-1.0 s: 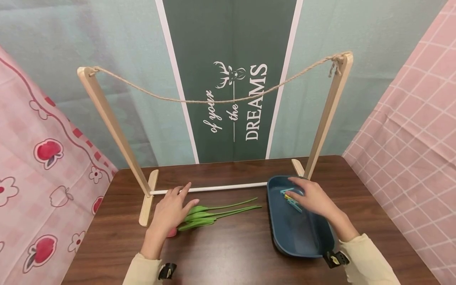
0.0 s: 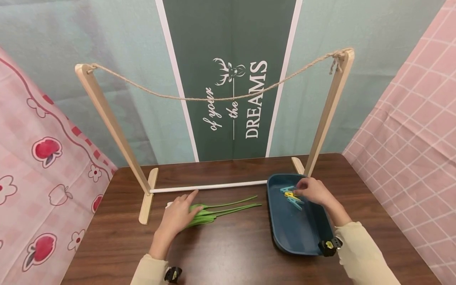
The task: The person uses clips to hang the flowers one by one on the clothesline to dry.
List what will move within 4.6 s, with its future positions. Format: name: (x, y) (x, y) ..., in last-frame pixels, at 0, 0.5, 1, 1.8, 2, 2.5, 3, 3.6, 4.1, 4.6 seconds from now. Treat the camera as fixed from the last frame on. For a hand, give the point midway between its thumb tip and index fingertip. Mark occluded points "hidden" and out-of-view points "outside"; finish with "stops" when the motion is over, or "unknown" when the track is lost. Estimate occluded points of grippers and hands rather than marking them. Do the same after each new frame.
left hand: (203, 201) (209, 205) (213, 206) stops
right hand: (302, 193) (302, 198) (304, 201) (306, 205) stops

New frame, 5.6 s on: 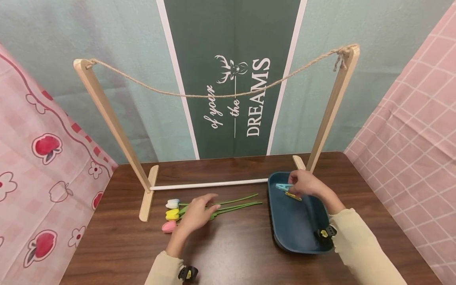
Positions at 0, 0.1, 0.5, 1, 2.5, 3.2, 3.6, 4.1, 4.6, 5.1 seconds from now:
light blue clothespin: (284, 188) (280, 187) (264, 189) (251, 192) (246, 191) (244, 191) (244, 191) (243, 192) (244, 190) (246, 188)
left hand: (223, 203) (225, 202) (231, 201) (239, 197) (242, 195) (241, 194) (241, 195) (240, 195) (240, 193) (240, 189)
right hand: (296, 191) (292, 190) (275, 191) (263, 194) (256, 193) (256, 193) (256, 193) (256, 193) (256, 192) (259, 190)

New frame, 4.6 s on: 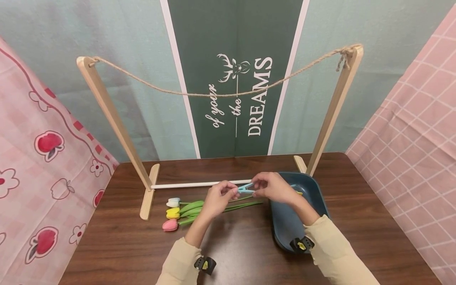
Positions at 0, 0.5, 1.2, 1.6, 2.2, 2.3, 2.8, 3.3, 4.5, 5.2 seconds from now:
light blue clothespin: (245, 189) (247, 187) (250, 186) (250, 186) (253, 185) (253, 185) (255, 185) stops
pink tulip: (197, 219) (197, 219) (197, 219) (197, 219) (197, 219) (197, 219) (197, 219) (197, 219) (212, 214) (212, 213)
left hand: (242, 192) (241, 189) (232, 188) (224, 188) (216, 188) (215, 189) (220, 197) (225, 205) (228, 212) (227, 211)
right hand: (257, 192) (260, 190) (263, 189) (264, 189) (267, 188) (268, 188) (269, 189) stops

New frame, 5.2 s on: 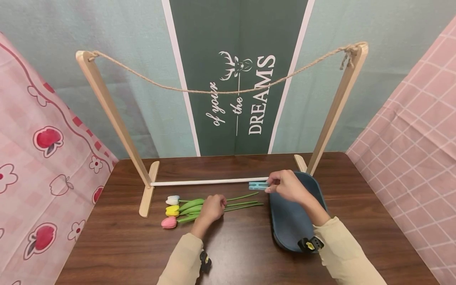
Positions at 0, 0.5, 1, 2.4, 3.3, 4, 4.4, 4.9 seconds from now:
light blue clothespin: (258, 186) (259, 186) (261, 183) (263, 177) (264, 172) (264, 173) (265, 175) (266, 176)
pink tulip: (212, 212) (212, 212) (212, 211) (212, 193) (212, 190) (207, 176) (199, 165) (193, 152)
left hand: (227, 210) (227, 209) (227, 208) (220, 191) (218, 187) (212, 172) (203, 160) (196, 145)
right hand: (272, 191) (273, 190) (275, 187) (278, 182) (279, 178) (278, 178) (279, 180) (281, 181)

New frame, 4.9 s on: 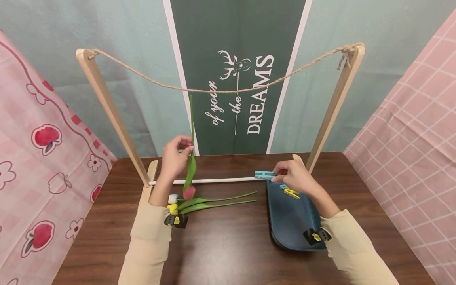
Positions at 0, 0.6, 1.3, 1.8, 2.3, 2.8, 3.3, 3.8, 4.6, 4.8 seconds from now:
light blue clothespin: (264, 175) (263, 176) (263, 174) (259, 169) (249, 150) (238, 125) (231, 110) (222, 100) (214, 91) (211, 89)
pink tulip: (192, 150) (189, 129) stops
left hand: (195, 144) (191, 124) (190, 122) (190, 122) (190, 122) (191, 123) stops
right hand: (279, 180) (278, 180) (277, 179) (272, 174) (263, 153) (253, 127) (247, 110) (240, 100) (232, 91) (229, 89)

